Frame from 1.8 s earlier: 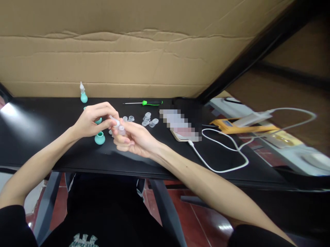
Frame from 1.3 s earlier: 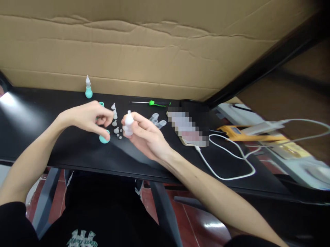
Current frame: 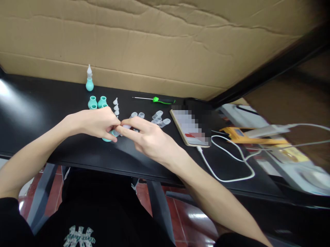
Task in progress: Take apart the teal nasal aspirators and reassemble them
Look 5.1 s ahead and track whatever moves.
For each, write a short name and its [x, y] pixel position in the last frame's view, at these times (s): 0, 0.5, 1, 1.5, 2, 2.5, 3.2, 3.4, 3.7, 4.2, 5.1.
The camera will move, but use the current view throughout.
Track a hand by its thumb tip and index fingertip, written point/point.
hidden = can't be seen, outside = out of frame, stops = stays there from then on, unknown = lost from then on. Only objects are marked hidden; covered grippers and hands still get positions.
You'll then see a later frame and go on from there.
teal aspirator bulb: [108, 137] [107, 136] [107, 135] [116, 121] [122, 111] [120, 116] [116, 116] [118, 117] [119, 117] [122, 116] [115, 116]
clear chamber with white nozzle tip: [124, 128] [122, 128] [123, 127] [130, 119] [142, 110] [132, 117] [129, 118] [132, 119] [134, 118] [138, 118] [139, 116]
left hand: [113, 138]/[103, 134] [110, 133]/[101, 133] [114, 137]/[103, 132] [123, 123]/[115, 122] [135, 118]/[122, 110] [122, 110]/[116, 113] [126, 125]/[114, 116] [126, 122]/[114, 117] [122, 115]/[113, 116] [128, 119]/[114, 115] [130, 130]/[118, 122]
right hand: [133, 130]/[114, 135] [124, 131]/[114, 133] [127, 130]/[112, 135] [134, 119]/[122, 117] [137, 113]/[130, 108] [127, 122]/[123, 113] [133, 120]/[121, 117] [127, 119]/[121, 115] [122, 118]/[119, 119] [131, 109]/[130, 124] [125, 121]/[126, 104]

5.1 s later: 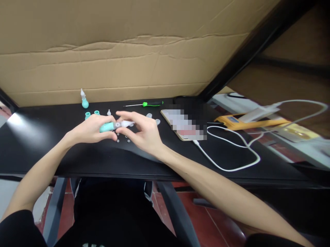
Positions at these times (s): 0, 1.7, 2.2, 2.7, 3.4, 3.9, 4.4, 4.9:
teal aspirator bulb: [107, 127] [77, 105] [76, 105] [79, 104] stops
clear chamber with white nozzle tip: [123, 124] [73, 96] [73, 96] [77, 95] stops
teal aspirator bulb: hidden [89, 132] [89, 132] [89, 132] [91, 133] [96, 137] [95, 136] hidden
left hand: [121, 136]/[113, 131] [79, 105]/[73, 101] [79, 108]/[72, 103] [73, 101]/[70, 108] [91, 129]/[91, 128] [100, 136]/[96, 135] [101, 136]/[99, 130] [112, 131]/[116, 134]

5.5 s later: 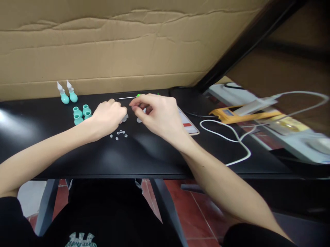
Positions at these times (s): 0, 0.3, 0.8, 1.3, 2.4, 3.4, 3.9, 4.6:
clear plastic chamber: [115, 118] [114, 118] [111, 118] [113, 121] hidden [117, 130] [114, 125] [122, 126]
left hand: [115, 117]/[117, 117] [112, 117]/[115, 117] [108, 119]/[109, 119] [110, 126]/[112, 124] [111, 128]/[118, 123] [114, 139]/[118, 132] [110, 132]/[119, 126] [103, 130]/[102, 133]
right hand: [137, 109]/[130, 110] [135, 106]/[129, 109] [123, 115]/[118, 118] [121, 121]/[118, 114] [116, 122]/[114, 122] [115, 130]/[121, 127] [115, 128]/[120, 122] [122, 129]/[119, 128]

